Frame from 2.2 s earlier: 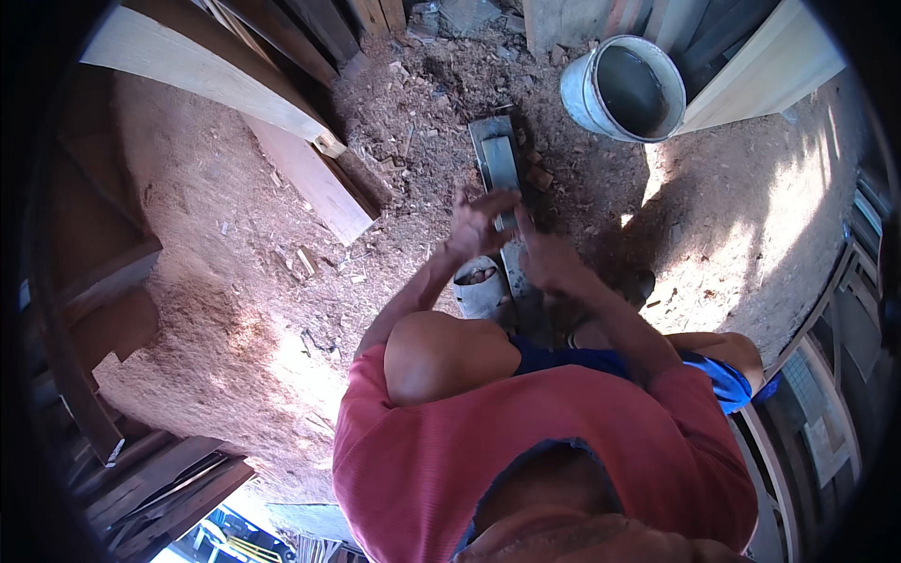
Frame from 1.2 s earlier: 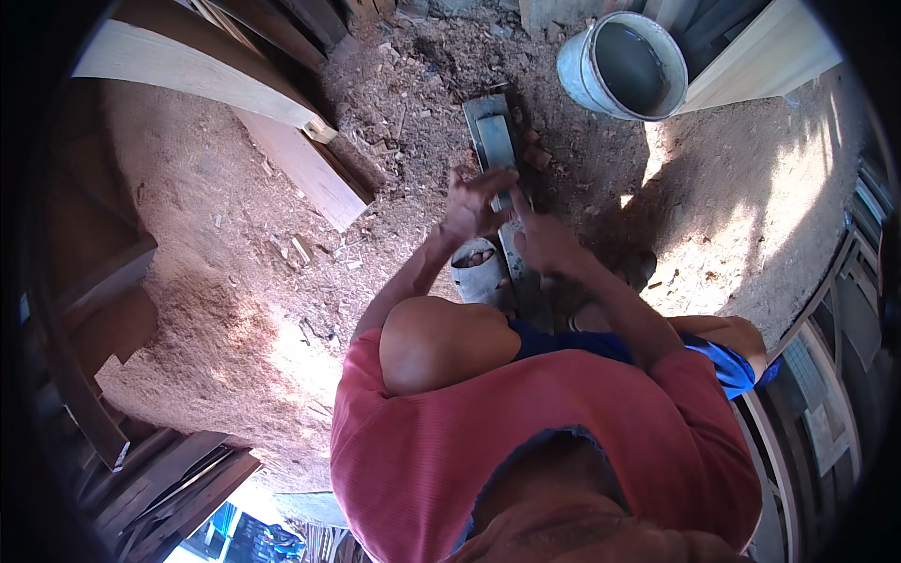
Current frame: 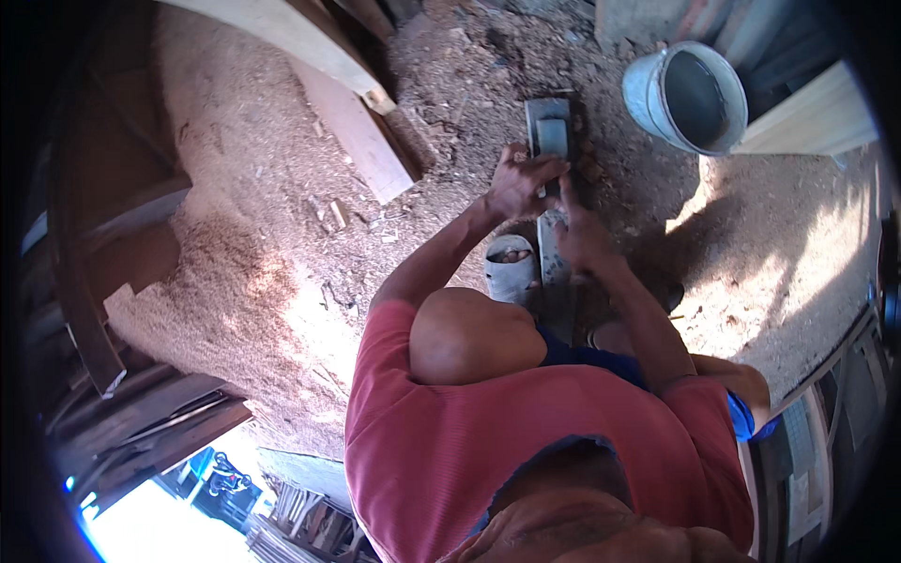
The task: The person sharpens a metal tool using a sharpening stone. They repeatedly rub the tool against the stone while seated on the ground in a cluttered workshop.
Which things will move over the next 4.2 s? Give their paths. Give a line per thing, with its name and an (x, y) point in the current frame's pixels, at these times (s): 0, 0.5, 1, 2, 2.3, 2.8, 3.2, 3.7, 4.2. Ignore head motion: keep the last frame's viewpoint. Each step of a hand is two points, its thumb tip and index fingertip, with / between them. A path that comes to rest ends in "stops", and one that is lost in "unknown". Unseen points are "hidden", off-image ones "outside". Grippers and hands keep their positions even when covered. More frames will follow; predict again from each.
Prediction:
metal chisel: (556, 197) (557, 190) (554, 182) (551, 194) (556, 230) (555, 224) (552, 158) stops
left hand: (562, 208)/(565, 167) (562, 193)/(565, 154) (565, 190)/(564, 145) (556, 202)/(563, 162) (551, 225)/(566, 194) (554, 226)/(565, 188) (565, 174)/(563, 124) (563, 167)/(560, 120) (566, 165)/(559, 121)
right hand: (560, 224)/(569, 173) (557, 211)/(567, 162) (557, 198)/(567, 149) (551, 222)/(563, 174) (556, 253)/(566, 206) (556, 248)/(565, 202) (560, 178)/(567, 135) stops

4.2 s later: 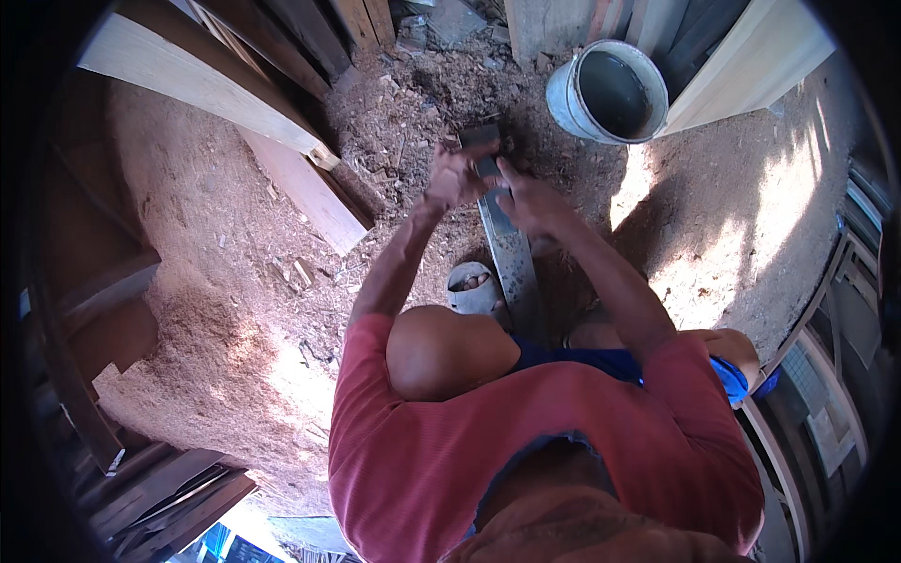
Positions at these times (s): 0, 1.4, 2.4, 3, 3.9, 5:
metal chisel: (494, 180) (512, 208) (506, 207) (512, 233) (493, 222) (486, 234)
left hand: (507, 186)/(495, 145) (480, 174)/(489, 175) (501, 202)/(506, 164) (509, 240)/(506, 197) (451, 187)/(467, 185) (465, 191)/(465, 170)
right hand: (501, 201)/(504, 151) (525, 226)/(522, 189) (515, 207)/(513, 172) (520, 241)/(516, 200) (499, 233)/(500, 208) (485, 239)/(472, 238)

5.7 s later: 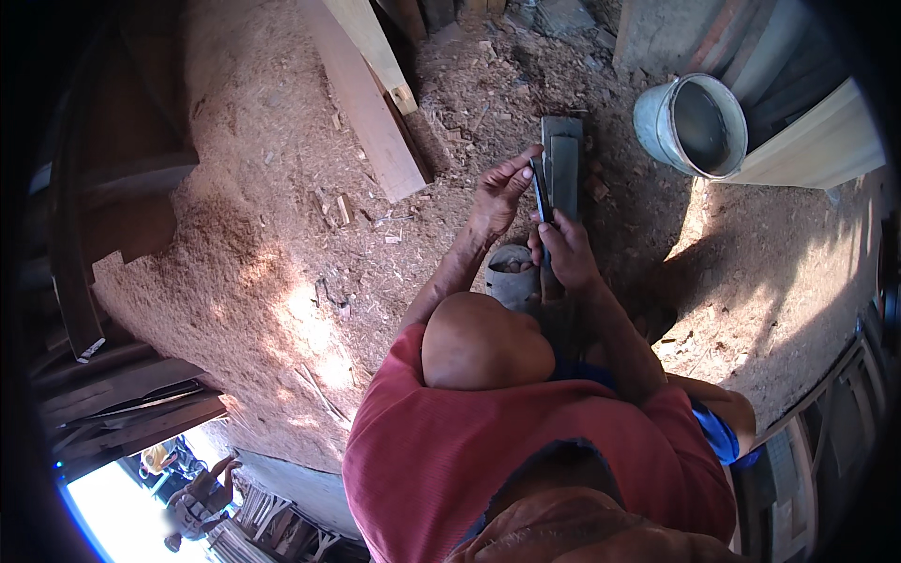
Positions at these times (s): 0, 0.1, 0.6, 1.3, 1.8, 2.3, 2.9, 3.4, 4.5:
metal chisel: (543, 208) (545, 209) (549, 210) (562, 229) (566, 237) (564, 239) (582, 224) (597, 225) (594, 184)
left hand: (530, 173)/(534, 152) (530, 173)/(534, 151) (524, 174)/(529, 149) (502, 212)/(556, 212) (510, 211)/(559, 223) (507, 210)/(553, 225) (699, 156)/(708, 148) (685, 128)/(690, 130) (583, 147)/(583, 139)
right hand: (542, 224)/(532, 221) (543, 225)/(533, 221) (547, 226)/(544, 216) (567, 241)/(569, 222) (568, 249)/(567, 225) (564, 251)/(565, 229) (584, 244)/(593, 227) (598, 245)/(607, 227) (593, 204)/(598, 185)

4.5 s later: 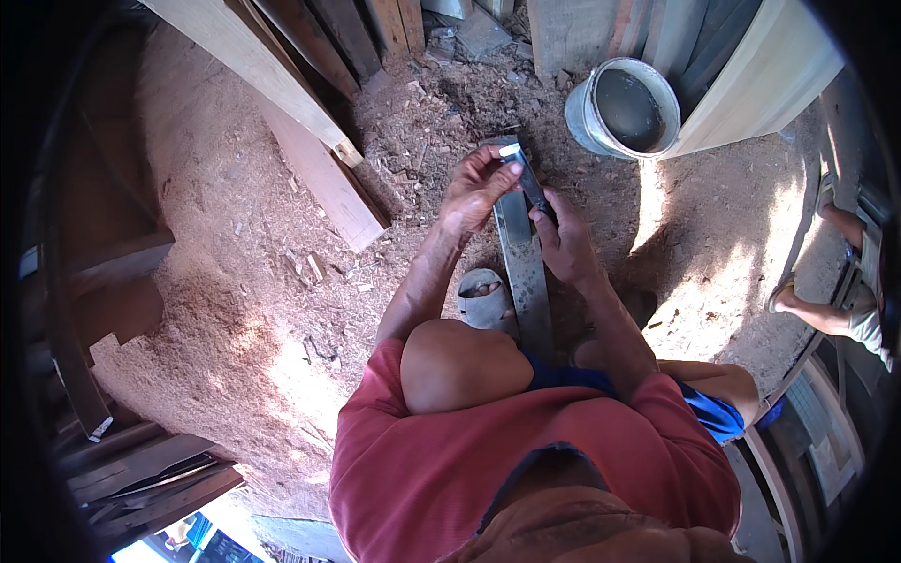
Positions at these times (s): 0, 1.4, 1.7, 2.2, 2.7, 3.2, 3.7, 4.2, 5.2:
metal chisel: (535, 194) (517, 206) (515, 209) (515, 213) (523, 220) (525, 272) (526, 263) (533, 266) (537, 259)
left hand: (515, 162)/(515, 154) (494, 171)/(496, 143) (490, 173)/(495, 143) (489, 175)/(496, 145) (498, 183)/(488, 163) (518, 268)/(523, 233) (523, 252)/(531, 229) (522, 246)/(530, 227) (532, 253)/(537, 228)
right hand: (539, 214)/(541, 194) (518, 228)/(506, 224) (519, 231)/(506, 228) (517, 232)/(503, 224) (533, 241)/(532, 197) (528, 294)/(532, 248) (532, 278)/(538, 237) (529, 281)/(535, 238) (536, 284)/(542, 237)

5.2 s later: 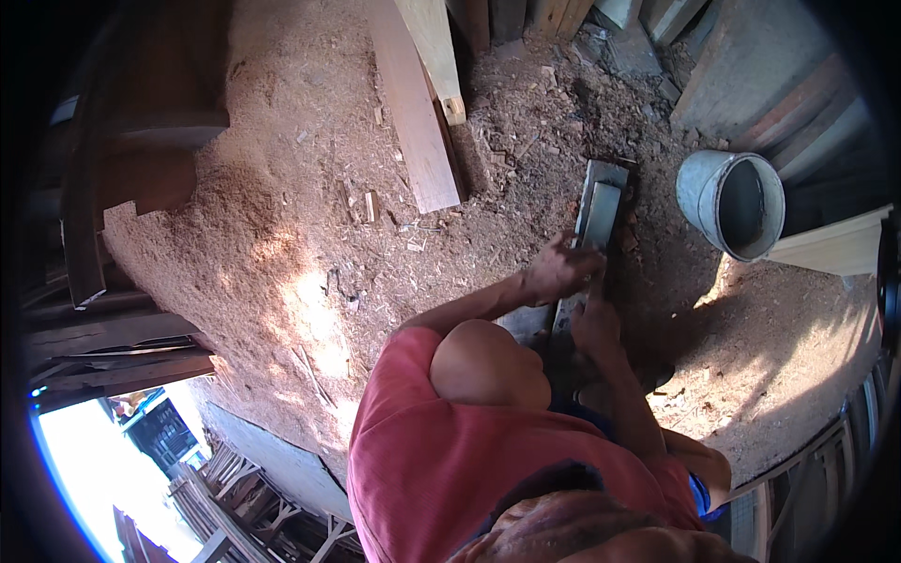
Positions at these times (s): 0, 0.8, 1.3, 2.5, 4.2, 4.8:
metal chisel: (588, 291) (587, 247) (580, 256) (587, 237) (581, 261) (575, 292)
left hand: (586, 284)/(602, 263) (587, 253)/(602, 219) (580, 259)/(598, 223) (589, 242)/(606, 209) (583, 265)/(598, 228) (576, 274)/(593, 245)
right hand: (578, 315)/(602, 273) (588, 266)/(605, 221) (580, 279)/(598, 235) (583, 256)/(605, 214) (578, 281)/(603, 237) (574, 298)/(594, 262)

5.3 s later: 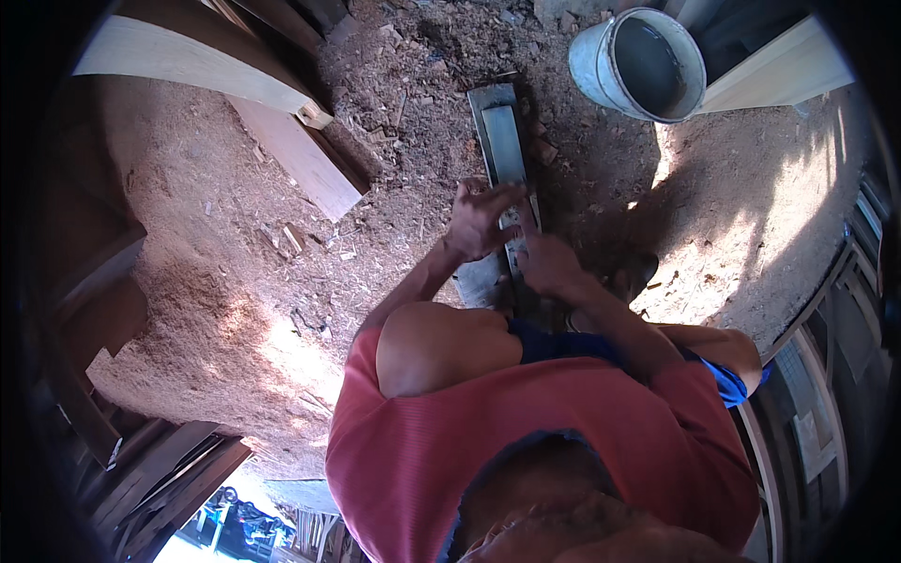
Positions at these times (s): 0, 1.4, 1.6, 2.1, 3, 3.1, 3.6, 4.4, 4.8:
metal chisel: (517, 229) (504, 184) (508, 202) (508, 200) (518, 224) (509, 199) (508, 197) (507, 186) (498, 139)
left hand: (511, 221)/(517, 180) (510, 196)/(512, 149) (514, 197)/(512, 156) (513, 199)/(513, 156) (513, 214)/(519, 171) (510, 197)/(515, 153) (512, 200)/(516, 156) (513, 193)/(515, 146) (507, 154)/(508, 103)
right hand: (516, 241)/(526, 188) (513, 212)/(520, 161) (516, 221)/(521, 172) (515, 226)/(521, 175) (521, 242)/(525, 190) (516, 222)/(523, 169) (517, 224)/(525, 172) (517, 210)/(519, 160) (508, 170)/(510, 119)

